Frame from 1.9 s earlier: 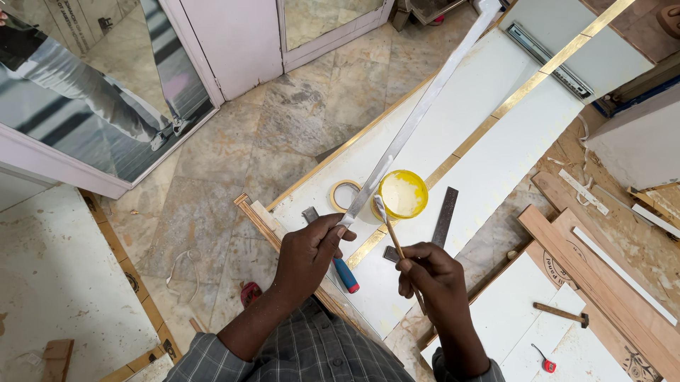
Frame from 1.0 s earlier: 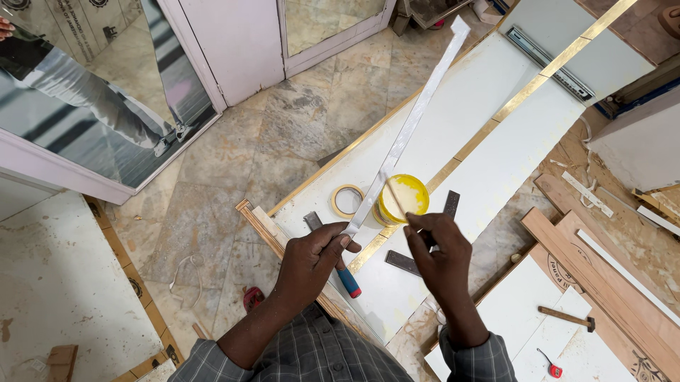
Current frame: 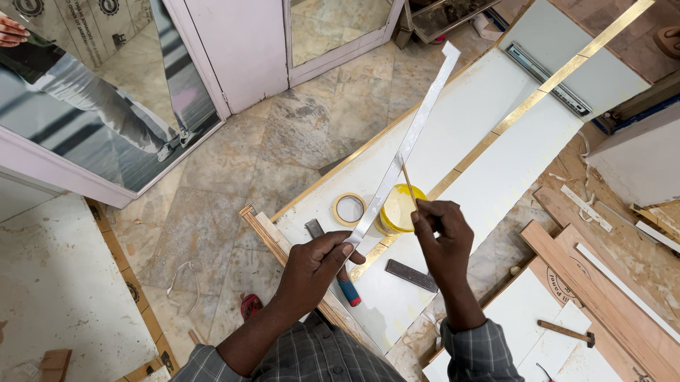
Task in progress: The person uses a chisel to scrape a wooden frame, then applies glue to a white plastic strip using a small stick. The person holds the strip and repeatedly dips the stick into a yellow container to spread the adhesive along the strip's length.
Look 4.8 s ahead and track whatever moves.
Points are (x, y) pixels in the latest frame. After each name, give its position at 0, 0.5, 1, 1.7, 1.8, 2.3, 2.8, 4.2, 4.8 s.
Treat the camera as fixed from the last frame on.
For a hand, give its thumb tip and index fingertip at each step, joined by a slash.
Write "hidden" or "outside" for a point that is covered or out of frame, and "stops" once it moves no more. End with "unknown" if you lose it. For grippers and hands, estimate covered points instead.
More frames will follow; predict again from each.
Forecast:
long white plastic strip: (406, 146) (410, 137) (401, 146) (403, 143) (400, 143) (404, 142) (410, 136) (399, 130) (409, 121)
thin wooden glue stick: (412, 193) (415, 214) (407, 194) (413, 187) (411, 205) (422, 181) (418, 188) (398, 231) (401, 227)
left hand: (346, 247)/(356, 238) (344, 246)/(354, 234) (344, 244)/(352, 233) (347, 243)/(356, 233) (345, 241)/(353, 230) (343, 239)/(351, 227) (343, 238)/(351, 226) (341, 232)/(349, 222) (341, 233)/(349, 220)
right hand: (414, 215)/(418, 205) (417, 236)/(420, 227) (416, 215)/(419, 203) (418, 209)/(424, 198) (417, 221)/(420, 209) (434, 200)/(436, 191) (427, 212)/(430, 199) (399, 238)/(401, 230) (406, 245)/(409, 239)

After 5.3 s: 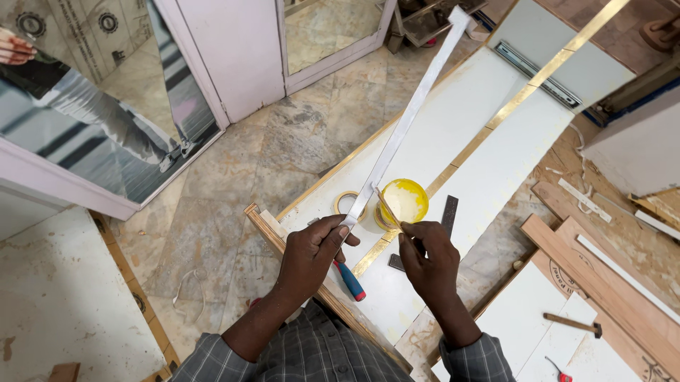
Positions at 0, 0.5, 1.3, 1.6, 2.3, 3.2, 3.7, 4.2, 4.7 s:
long white plastic strip: (403, 125) (419, 170) (440, 213) (433, 209) (377, 164) (398, 154) stops
thin wooden glue stick: (395, 218) (414, 239) (427, 244) (423, 237) (430, 233) (423, 231) (427, 242) (421, 247) (422, 248)
left hand: (343, 231)/(351, 218) (353, 231)/(358, 240) (294, 276)/(293, 276) (313, 223)/(332, 223) (303, 224)/(317, 235) (317, 220)/(329, 230) (319, 220)/(332, 227) (321, 223)/(333, 231) (325, 223)/(338, 229)
right hand: (401, 238)/(404, 230) (398, 235)/(389, 227) (422, 236)/(408, 225) (413, 231)/(401, 222) (436, 248)/(436, 241) (435, 237)/(435, 236) (431, 254)/(427, 254) (425, 255)/(417, 250) (424, 248)/(414, 243)

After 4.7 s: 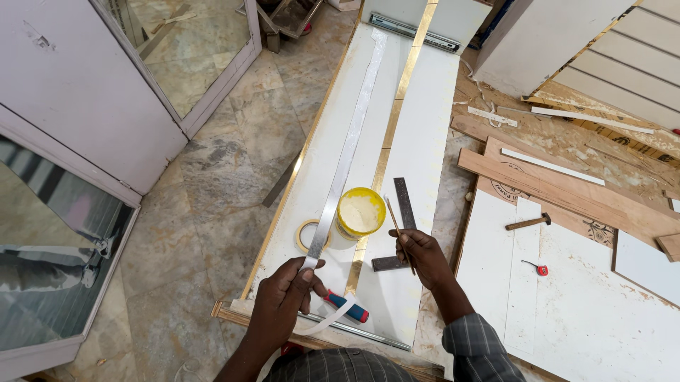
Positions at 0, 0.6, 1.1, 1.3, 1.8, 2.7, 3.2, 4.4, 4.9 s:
long white plastic strip: (343, 168) (362, 157) (354, 159) (359, 155) (361, 159) (380, 152) (386, 153) (394, 149) (384, 153)
thin wooden glue stick: (399, 235) (367, 229) (367, 238) (369, 239) (377, 235) (392, 216) (397, 189) stops
left hand: (307, 268)/(322, 264) (323, 267)/(329, 247) (325, 266)/(331, 242) (325, 264)/(331, 240) (331, 262)/(337, 239) (332, 262)/(339, 237) (334, 262)/(344, 239) (335, 259)/(342, 234) (334, 255)/(342, 233)
right hand: (402, 234)/(390, 233) (374, 241)/(364, 229) (374, 256)/(371, 242) (378, 260)/(378, 244) (385, 255)/(390, 250) (400, 235)/(403, 227) (395, 211)/(403, 205) (406, 216)/(408, 205) (400, 214)/(405, 204)

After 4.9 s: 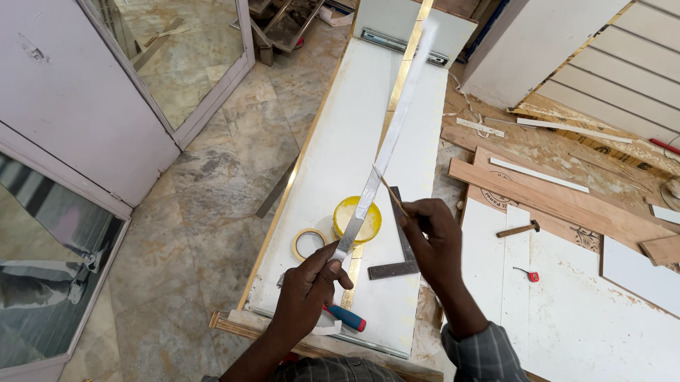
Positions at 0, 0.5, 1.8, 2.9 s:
long white plastic strip: (382, 161) (372, 169) (385, 160) (396, 164)
thin wooden glue stick: (394, 197) (382, 245) (386, 229) (391, 241)
right hand: (400, 220)/(405, 210) (392, 265)/(395, 254) (394, 251)/(395, 238) (397, 265)/(399, 254)

